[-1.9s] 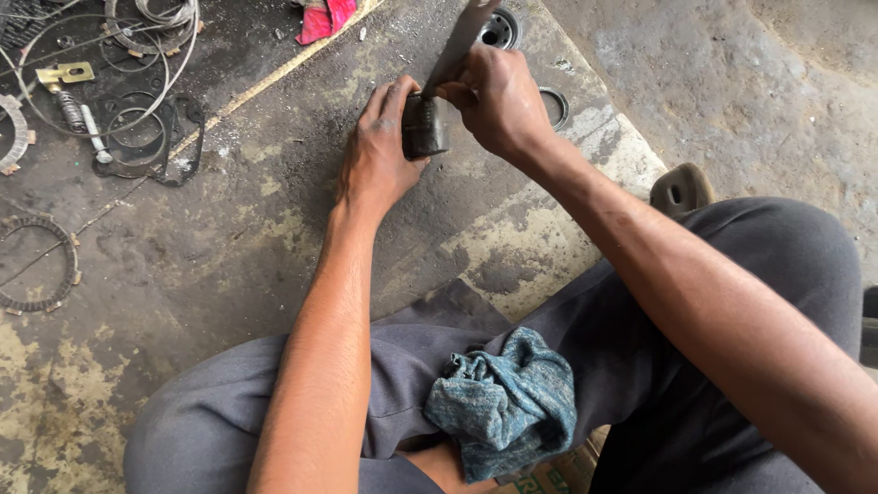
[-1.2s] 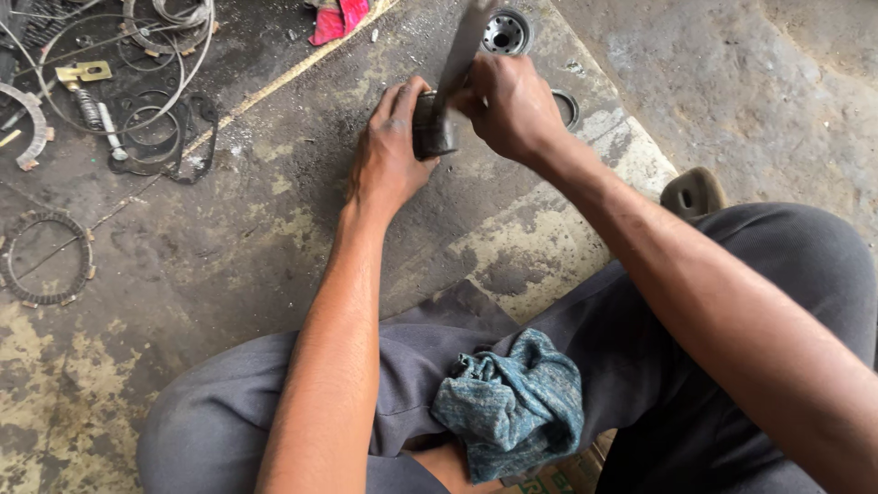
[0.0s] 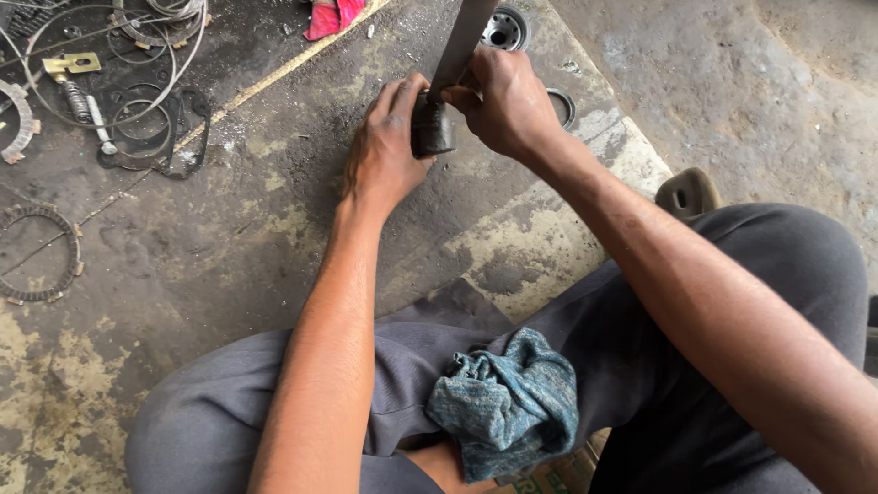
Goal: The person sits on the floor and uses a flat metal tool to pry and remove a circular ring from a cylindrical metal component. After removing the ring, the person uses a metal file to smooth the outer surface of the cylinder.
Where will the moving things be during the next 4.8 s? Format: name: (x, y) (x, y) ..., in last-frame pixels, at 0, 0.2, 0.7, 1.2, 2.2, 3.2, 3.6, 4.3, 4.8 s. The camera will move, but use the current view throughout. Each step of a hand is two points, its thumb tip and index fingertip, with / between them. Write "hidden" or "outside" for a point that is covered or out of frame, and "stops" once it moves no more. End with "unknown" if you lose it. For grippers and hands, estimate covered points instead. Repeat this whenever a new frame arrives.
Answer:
right hand: (447, 90)/(455, 81) (458, 81)/(461, 74) (456, 82)/(460, 77) (452, 104)/(454, 98) (457, 94)/(464, 95) (453, 97)/(462, 91) (452, 114)/(456, 108) (454, 100)/(461, 97) (456, 93)/(464, 91)

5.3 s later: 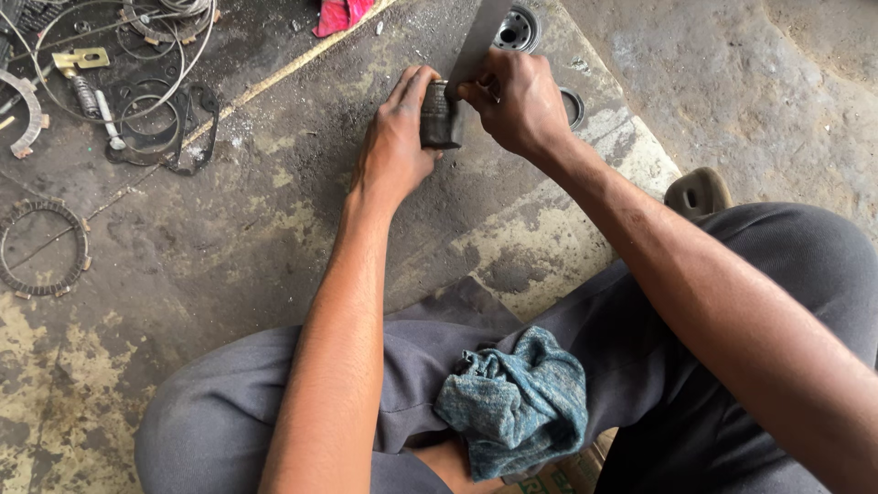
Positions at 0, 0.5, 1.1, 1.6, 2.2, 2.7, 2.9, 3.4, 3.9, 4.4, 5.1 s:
dark metal cylinder: (439, 114) (439, 113) (435, 108) (433, 107) (432, 109) (439, 119) (445, 120) (447, 120) (455, 124) (452, 124) (453, 132)
flat metal saw blade: (479, 38) (467, 47) (487, 41) (475, 44) (466, 52) (487, 45) (505, 40) (491, 58) (497, 50) (509, 28) (478, 44)
left hand: (442, 147)/(437, 78) (445, 148)/(434, 77) (443, 148)/(423, 72) (446, 147)/(420, 66) (446, 149)/(422, 68) (453, 153)/(430, 80) (454, 157)/(431, 85) (459, 155)/(433, 82) (459, 164)/(434, 80) (459, 160)/(440, 83) (456, 161)/(442, 80)
right hand: (469, 88)/(474, 84) (462, 101)/(460, 99) (466, 94)/(476, 88) (459, 103)/(468, 97) (457, 119)/(469, 111) (463, 126)/(476, 120) (479, 117)/(484, 113) (471, 123)/(486, 119) (478, 115)/(482, 109) (474, 98)/(477, 97) (469, 104)/(466, 101)

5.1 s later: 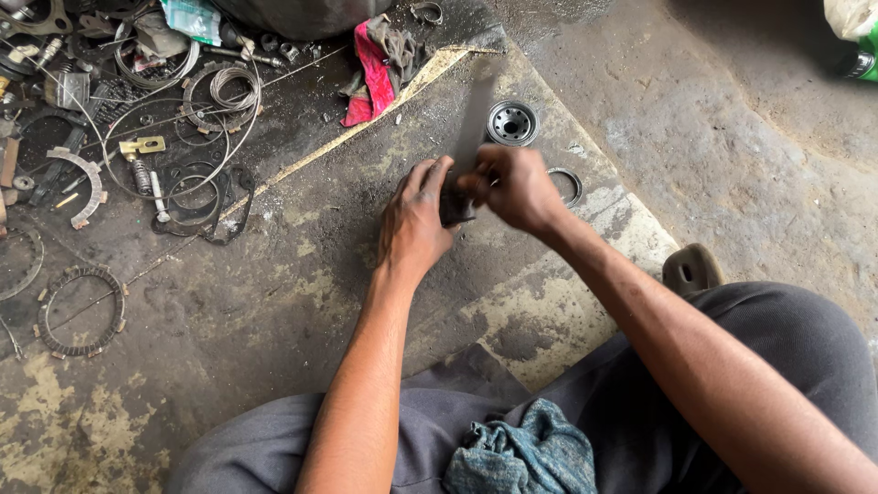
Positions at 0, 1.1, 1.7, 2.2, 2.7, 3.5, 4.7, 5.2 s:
flat metal saw blade: (475, 126) (511, 139) (515, 140) (512, 143) (523, 154) (522, 165) (526, 162) (516, 163)
right hand: (468, 177)/(465, 174) (478, 162)/(484, 166) (485, 162)/(489, 164) (484, 164)/(486, 162) (495, 168)/(495, 170) (490, 176)/(482, 178) stops

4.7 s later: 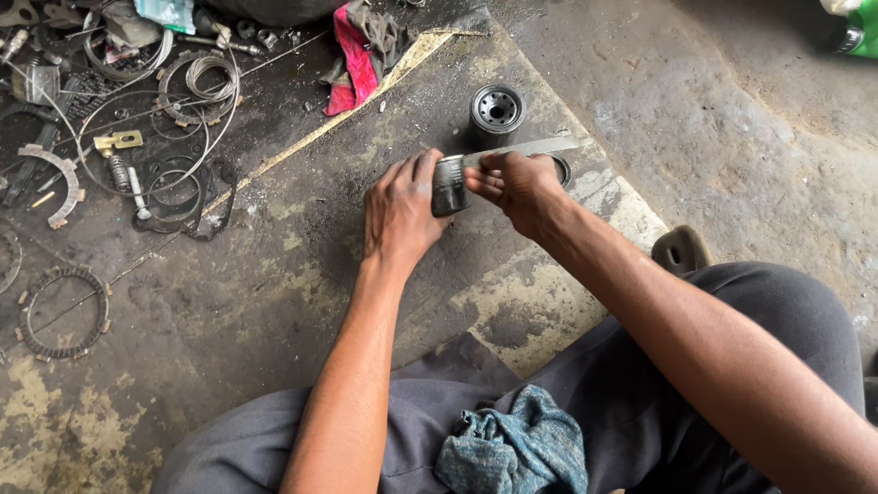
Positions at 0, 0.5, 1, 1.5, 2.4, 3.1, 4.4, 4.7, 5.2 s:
flat metal saw blade: (521, 150) (511, 151) (515, 151) (513, 152) (508, 82) (483, 101) (466, 122) (478, 106) (460, 116)
left hand: (448, 210)/(433, 147) (446, 210)/(433, 149) (454, 215)/(440, 154) (457, 218)/(438, 155) (439, 216)/(427, 147) (438, 210)/(426, 151) (434, 211)/(421, 151) stops
right hand: (490, 159)/(481, 161) (486, 161)/(478, 162) (486, 161)/(478, 165) (490, 159)/(481, 162) (487, 130)/(495, 111) (471, 142)/(478, 128) (463, 167)/(460, 157) (466, 145)/(470, 136) (460, 160)/(460, 151)

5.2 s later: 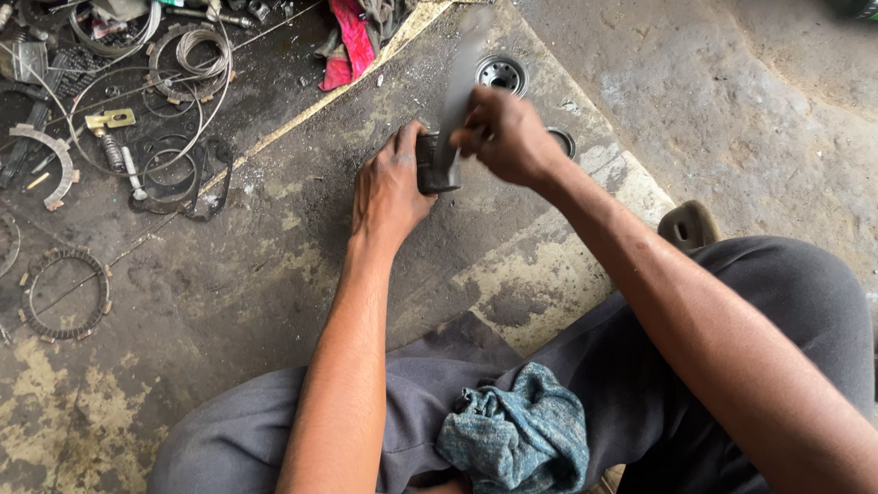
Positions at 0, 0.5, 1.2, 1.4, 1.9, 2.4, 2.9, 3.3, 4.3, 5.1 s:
flat metal saw blade: (461, 88) (469, 88) (451, 100) (450, 92) (442, 84) (439, 91) (448, 99) (461, 66) (438, 131) (451, 110)
right hand: (461, 134)/(461, 125) (466, 131)/(466, 125) (460, 146)/(464, 138) (466, 131)/(455, 129) (455, 119)/(449, 123) (464, 123)/(454, 130) (464, 134)/(458, 134) (465, 108)/(459, 111) (459, 157)/(460, 155) (457, 146)/(455, 145)

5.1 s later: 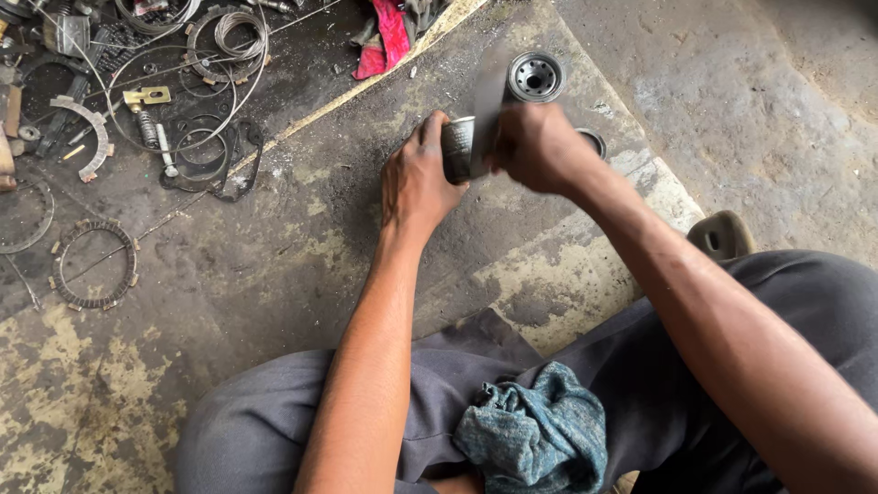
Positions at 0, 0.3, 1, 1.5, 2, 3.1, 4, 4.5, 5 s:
flat metal saw blade: (487, 110) (492, 104) (489, 82) (486, 83) (521, 53) (514, 60) (519, 66) (514, 85) (507, 95)
right hand: (490, 146)/(488, 145) (492, 148)/(491, 143) (480, 136)/(480, 138) (481, 140)/(487, 136) (506, 107)/(494, 74) (500, 94)/(503, 91) (486, 125)/(496, 115) (488, 120)/(487, 116) (488, 128)/(484, 123)

